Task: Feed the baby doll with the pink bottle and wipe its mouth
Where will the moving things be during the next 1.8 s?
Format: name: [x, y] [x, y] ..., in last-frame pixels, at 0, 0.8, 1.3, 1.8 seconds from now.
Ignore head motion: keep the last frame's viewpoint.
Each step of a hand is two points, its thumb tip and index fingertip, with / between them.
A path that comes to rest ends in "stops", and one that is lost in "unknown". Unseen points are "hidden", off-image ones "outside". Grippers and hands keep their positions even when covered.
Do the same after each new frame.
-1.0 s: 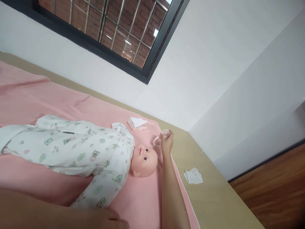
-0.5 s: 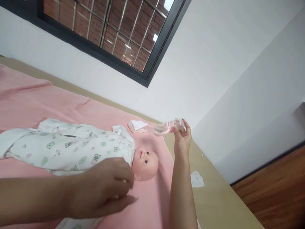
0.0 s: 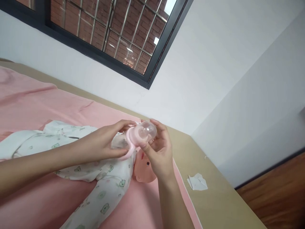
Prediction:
pink baby bottle with handles: [128, 139] [122, 143] [119, 135] [105, 108]
clear bottle cap: [147, 132] [139, 138] [157, 132] [164, 143]
left hand: [130, 146]/[135, 125] [123, 149]/[133, 135] [124, 143]/[128, 129] [113, 119]/[108, 109]
right hand: [139, 141]/[150, 121] [129, 147]/[136, 128] [152, 136]/[160, 120] [163, 142]/[167, 137]

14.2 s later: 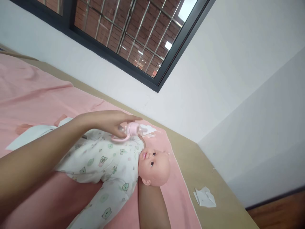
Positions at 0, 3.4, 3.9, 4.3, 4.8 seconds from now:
pink baby bottle with handles: [129, 130] [112, 117] stops
baby doll in white printed onesie: hidden [103, 165] [104, 166] [104, 165] [104, 158]
left hand: [123, 133]/[140, 120] [169, 154]/[157, 154] unknown

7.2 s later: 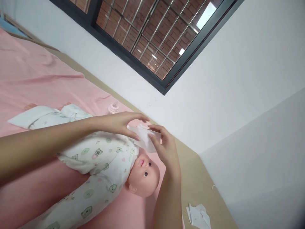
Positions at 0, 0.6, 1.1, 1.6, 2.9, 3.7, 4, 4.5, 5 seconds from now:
white tissue: [144, 137] [134, 138] [127, 144] [134, 163] [140, 158] [141, 157] [141, 156] [138, 163] [140, 159]
left hand: [140, 138]/[148, 122] [139, 136]/[141, 134] [139, 142]/[132, 139] [139, 162]/[140, 162] [138, 155]/[138, 161] [138, 150]/[141, 158] [136, 149]/[143, 157] [129, 153]/[143, 172] [132, 151]/[146, 165]
right hand: [151, 133]/[149, 126] [146, 135]/[151, 120] [151, 133]/[159, 119] [151, 138]/[151, 135] [148, 144]/[147, 142] stops

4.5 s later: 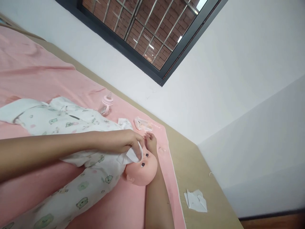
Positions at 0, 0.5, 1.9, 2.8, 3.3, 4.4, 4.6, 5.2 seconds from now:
white tissue: [134, 153] [136, 150] [130, 152] [133, 148] [134, 146] [134, 154] [134, 154] [136, 150]
left hand: [125, 144]/[140, 162] [128, 142]/[143, 155] [124, 142]/[132, 158] [125, 140]/[136, 149] [127, 136]/[139, 146] [127, 145]/[139, 157] [128, 145]/[140, 157] [130, 141]/[142, 150]

